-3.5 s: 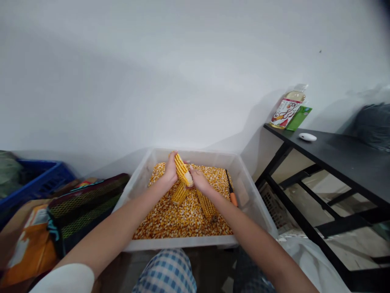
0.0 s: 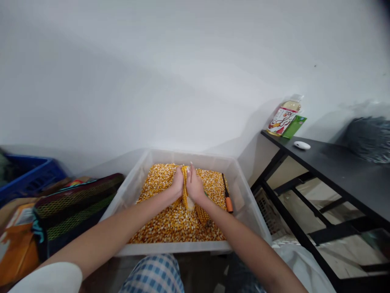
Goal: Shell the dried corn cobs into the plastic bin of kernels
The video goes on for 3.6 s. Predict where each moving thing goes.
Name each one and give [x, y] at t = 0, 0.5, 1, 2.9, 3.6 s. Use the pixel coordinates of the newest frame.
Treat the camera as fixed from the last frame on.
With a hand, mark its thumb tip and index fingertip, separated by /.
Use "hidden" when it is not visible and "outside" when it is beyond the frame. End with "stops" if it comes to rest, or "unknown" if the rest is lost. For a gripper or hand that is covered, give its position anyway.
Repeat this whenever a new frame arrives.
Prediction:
partly shelled corn cob: [187, 189] [187, 189] [187, 186] [174, 172] [175, 172]
orange-handled screwdriver: [227, 195] [227, 195] [227, 195] [200, 179] [201, 181]
left hand: [183, 165]/[186, 170] [184, 166]/[188, 170] [189, 163]/[193, 169] [176, 154]/[175, 160] [177, 154]/[177, 161]
right hand: [189, 172]/[190, 164] [189, 171]/[189, 167] [192, 166]/[186, 169] [205, 183]/[204, 183] [205, 185]/[205, 187]

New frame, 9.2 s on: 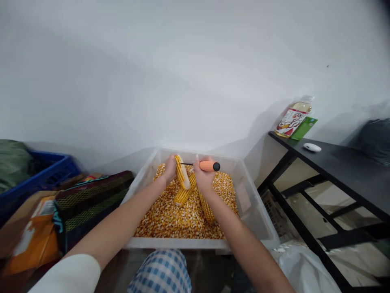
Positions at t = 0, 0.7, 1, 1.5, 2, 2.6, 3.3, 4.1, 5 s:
orange-handled screwdriver: [200, 165] [212, 170] [207, 173] [199, 176] [195, 187] [199, 180] [197, 180] [203, 172] [197, 177]
right hand: [196, 159]/[199, 166] [207, 165]/[210, 169] [200, 169]/[203, 173] [193, 173]/[193, 177] [189, 183]/[191, 188] [193, 177]/[195, 182] [192, 176]/[193, 181] [198, 166]/[199, 174] [192, 171]/[193, 177]

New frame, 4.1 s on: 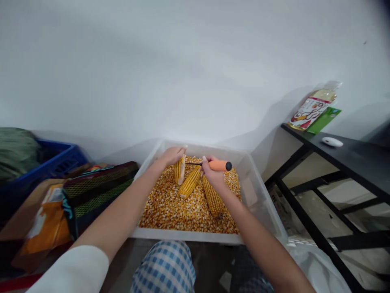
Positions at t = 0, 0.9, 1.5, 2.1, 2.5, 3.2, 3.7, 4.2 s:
orange-handled screwdriver: [208, 165] [203, 170] [211, 165] [238, 186] stops
left hand: [186, 147]/[184, 156] [184, 148]/[182, 155] [187, 150]/[183, 157] [184, 150]/[181, 156] [190, 148]/[185, 156] [188, 155]/[185, 160] stops
right hand: [203, 159]/[204, 167] [197, 164]/[198, 170] [210, 158]/[207, 163] [218, 187]/[218, 189] [220, 182]/[219, 184] [194, 172]/[195, 173] [194, 170]/[196, 172] unknown

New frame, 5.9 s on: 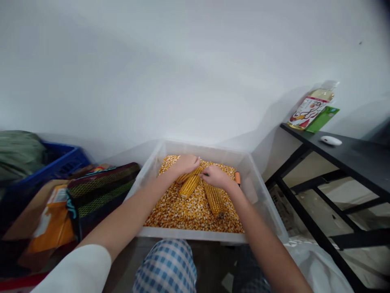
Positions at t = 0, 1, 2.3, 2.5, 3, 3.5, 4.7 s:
small thin metal tool: [204, 173] [201, 172] [196, 167] [196, 167] [205, 172] [205, 175] [201, 171]
left hand: [200, 160]/[195, 164] [194, 154]/[190, 161] [193, 153]/[191, 159] [194, 154]/[192, 160] [203, 164]/[197, 169] [206, 172]/[198, 175] [196, 152]/[190, 163]
right hand: [202, 177]/[203, 181] [197, 174]/[197, 178] [197, 170]/[199, 173] [197, 171]/[199, 173] [204, 175]/[206, 181] [205, 180]/[208, 185] [198, 171]/[198, 176]

